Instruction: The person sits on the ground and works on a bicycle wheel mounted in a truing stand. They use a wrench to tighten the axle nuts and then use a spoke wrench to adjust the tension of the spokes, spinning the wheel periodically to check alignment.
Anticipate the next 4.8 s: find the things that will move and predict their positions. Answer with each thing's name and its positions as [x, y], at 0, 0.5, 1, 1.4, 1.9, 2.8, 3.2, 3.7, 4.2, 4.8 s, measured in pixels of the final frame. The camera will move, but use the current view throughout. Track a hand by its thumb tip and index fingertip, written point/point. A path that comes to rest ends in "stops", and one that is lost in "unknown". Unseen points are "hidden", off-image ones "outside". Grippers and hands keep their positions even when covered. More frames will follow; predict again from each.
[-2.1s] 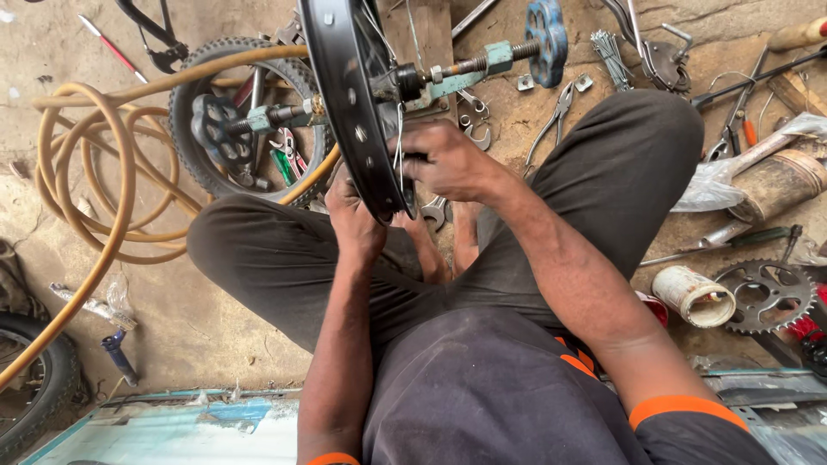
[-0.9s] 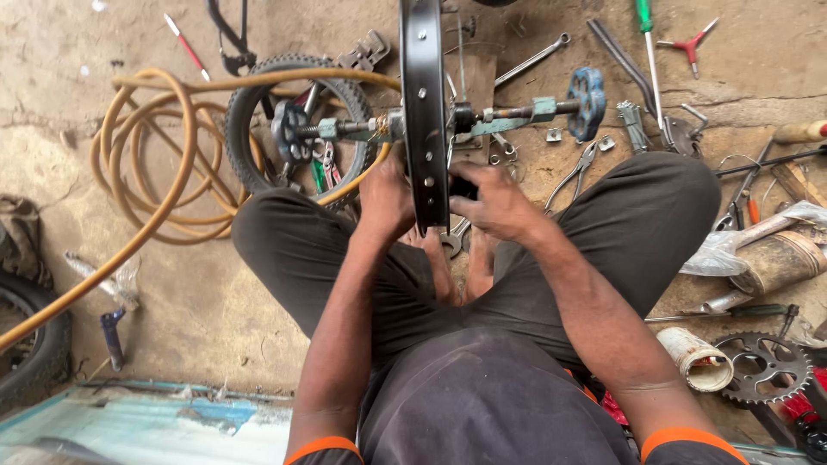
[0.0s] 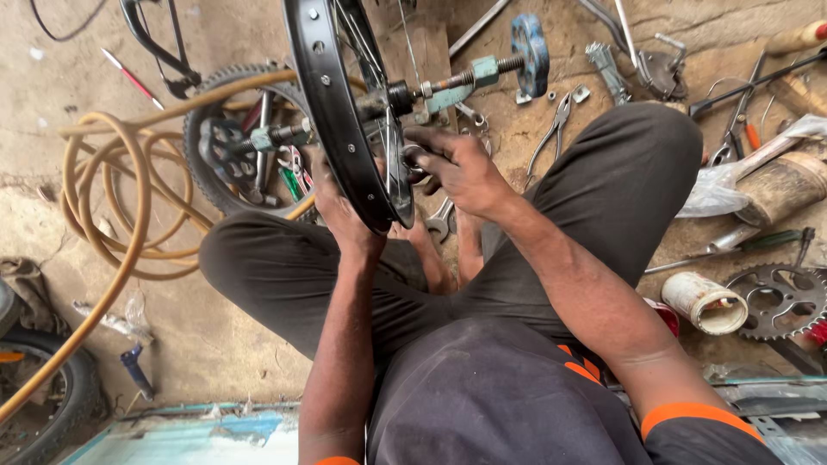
black spoked bicycle wheel rim: [351, 110] [343, 114] [344, 122] [346, 122] [349, 116] [367, 108] [355, 113] [359, 115] [365, 116] [366, 120]
small round metal spoke wrench: [411, 159] [395, 156] [391, 175] [392, 174] [394, 173] [443, 137] [414, 148] [408, 165] [411, 172] hidden
left hand: [375, 163]/[354, 151] [385, 166]/[372, 177] [375, 168]/[382, 185] [360, 172]/[363, 161] [369, 167]/[370, 163] [388, 176]/[398, 179] [387, 174]/[395, 170] [390, 181]/[392, 180] [388, 178]/[396, 179] [418, 171]/[385, 173]
right hand: [415, 163]/[404, 136] [392, 161]/[397, 151] [391, 185]/[375, 166] [388, 194]/[372, 174] [375, 173]/[379, 156] [442, 138]/[428, 124] [420, 148]/[418, 130] [412, 167]/[403, 152] [413, 176]/[411, 161] [447, 155]/[424, 137]

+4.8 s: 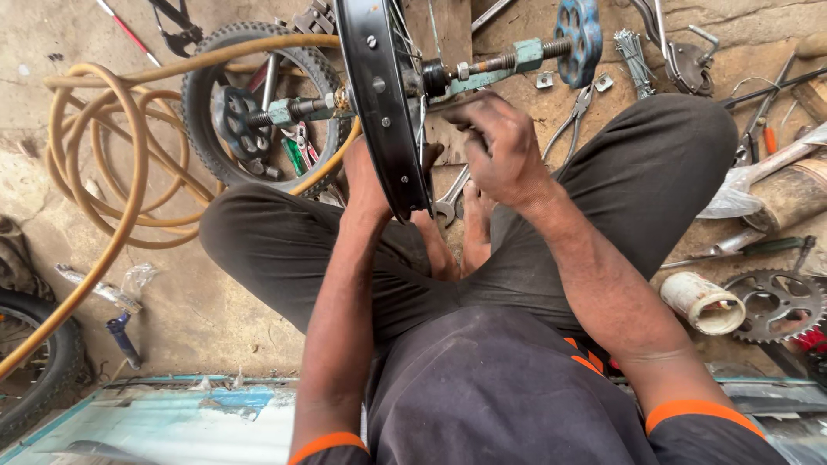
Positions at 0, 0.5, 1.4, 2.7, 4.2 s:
black spoked bicycle wheel rim: [386, 93] [381, 90] [376, 95] [373, 96] [375, 112]
left hand: [436, 151]/[402, 151] [369, 176]/[377, 155] [383, 163]/[371, 154] [356, 178]/[342, 166] [397, 196]/[376, 161]
right hand: [470, 135]/[449, 115] [411, 147]/[377, 130] [423, 161]/[358, 126] [373, 154]/[374, 123] [415, 110]/[379, 84]

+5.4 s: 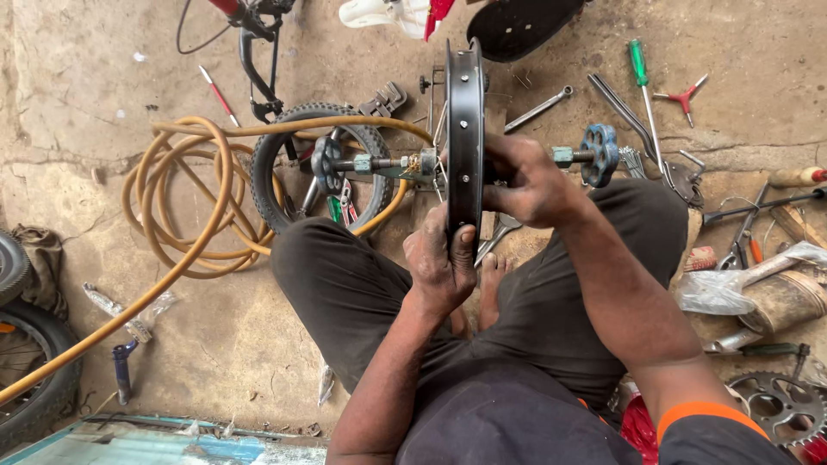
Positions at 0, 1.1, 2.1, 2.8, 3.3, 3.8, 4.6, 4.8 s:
black spoked bicycle wheel rim: [464, 145] [465, 161] [475, 154] [475, 136] [479, 143] [473, 150] [448, 139] [448, 139]
left hand: [470, 224]/[460, 198] [476, 148]/[460, 106] [490, 178]/[471, 138] [490, 210]/[468, 171] [422, 179]/[422, 200] [433, 75]/[437, 47] [378, 190]/[386, 192] [392, 190]/[395, 197]
right hand: [469, 200]/[450, 153] [473, 167]/[488, 150] [477, 176]/[505, 170] [506, 144]/[512, 138] [503, 149]/[509, 145] [502, 145]/[507, 142] [472, 252]/[466, 245] [421, 225]/[434, 238]

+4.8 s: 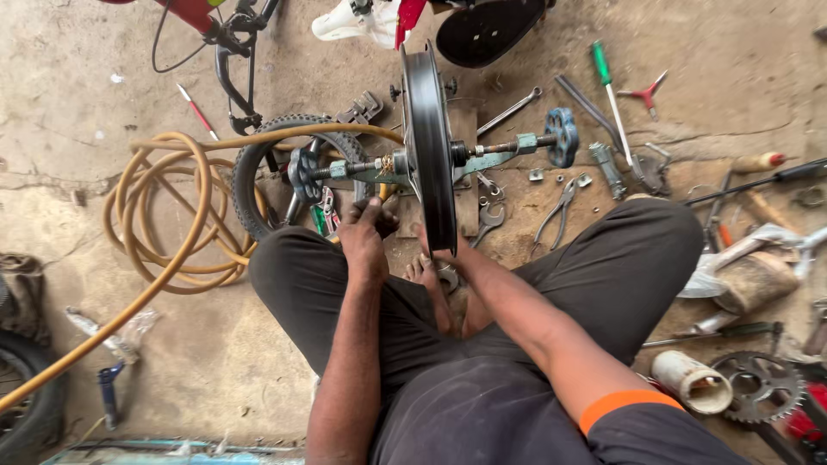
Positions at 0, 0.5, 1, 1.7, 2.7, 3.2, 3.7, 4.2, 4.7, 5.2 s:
small round metal spoke wrench: [430, 261] [440, 250] [451, 239] hidden hidden hidden hidden hidden hidden hidden
left hand: [374, 198]/[378, 205] [375, 201]/[378, 200] [361, 203]/[363, 201] [401, 236]/[398, 217] [425, 247]/[420, 229] stops
right hand: [408, 228]/[422, 239] [415, 251]/[416, 246] [448, 242]/[440, 240] [447, 180]/[458, 162] [440, 176]/[453, 160] stops

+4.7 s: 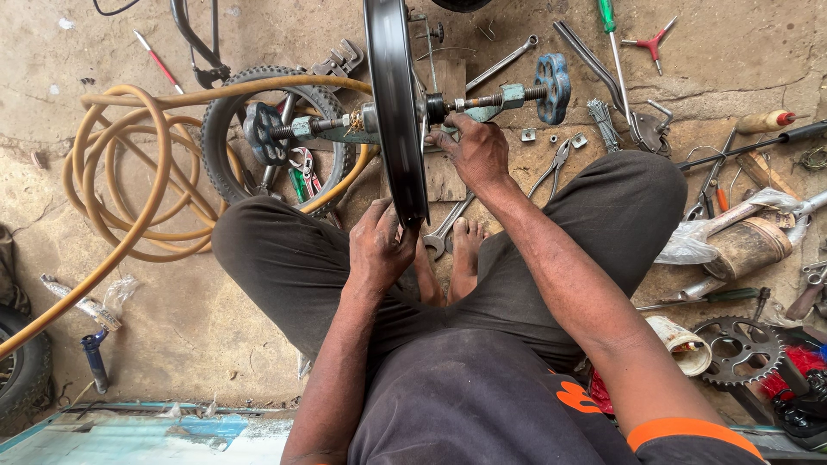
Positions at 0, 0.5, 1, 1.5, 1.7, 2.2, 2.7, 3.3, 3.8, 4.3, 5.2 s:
black spoked bicycle wheel rim: [395, 111] [395, 111] [395, 111] [396, 109] [395, 110] [389, 109] [377, 111] [375, 110] stops
small round metal spoke wrench: hidden hidden hidden hidden hidden [449, 164] [439, 159] [446, 142] [426, 149] [409, 157] [407, 165]
left hand: [418, 217]/[407, 199] [418, 216]/[408, 200] [415, 223]/[409, 215] [413, 214]/[394, 189] [411, 209]/[396, 188] [371, 187]/[384, 171] [394, 153]/[403, 151] [395, 163]/[391, 140] [387, 167]/[392, 164] [386, 164]/[392, 173] [399, 167]/[396, 155]
right hand: [431, 140]/[448, 123] [432, 139]/[450, 120] [431, 138]/[447, 124] [433, 138]/[447, 123] [432, 138]/[447, 122] [436, 142]/[436, 146] [443, 147]/[435, 134] [449, 147]/[440, 120] [437, 153]/[432, 135] [405, 166]/[411, 154] [410, 167]/[394, 152]

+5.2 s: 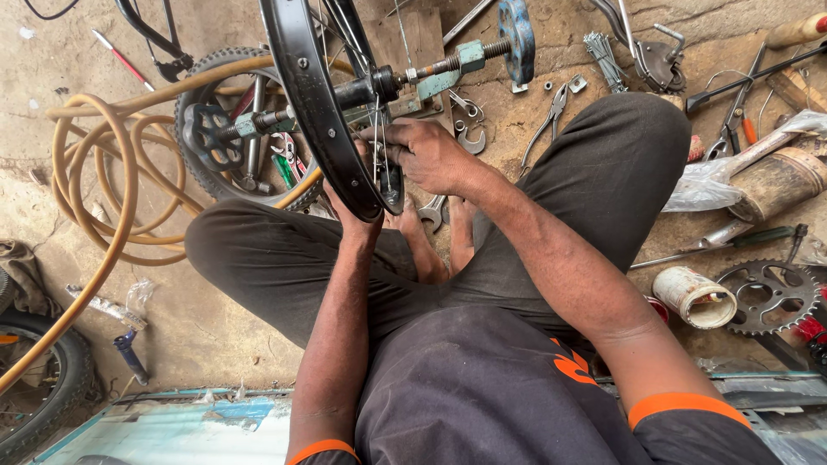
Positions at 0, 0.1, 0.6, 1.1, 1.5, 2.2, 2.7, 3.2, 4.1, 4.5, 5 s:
small round metal spoke wrench: [380, 151] [379, 150] hidden hidden hidden [375, 143] [376, 143] hidden hidden hidden [412, 148]
left hand: [368, 157]/[365, 143] [362, 149]/[370, 154] [370, 162]/[371, 163] [390, 172]/[376, 157] [367, 139]/[369, 148] [359, 149]/[364, 145] [363, 154]/[367, 155] [375, 165]/[368, 150] [351, 150]/[352, 158] [372, 149]/[370, 153] [358, 162]/[360, 164]
right hand: [382, 154]/[364, 138] [379, 152]/[362, 137] [396, 144]/[392, 141] [384, 142]/[391, 144] [396, 172]/[394, 159] [380, 153]/[379, 136] [382, 155]/[374, 140] [388, 158]/[372, 140] [397, 136]/[392, 131] [388, 153]/[390, 143] [419, 142]/[413, 138]

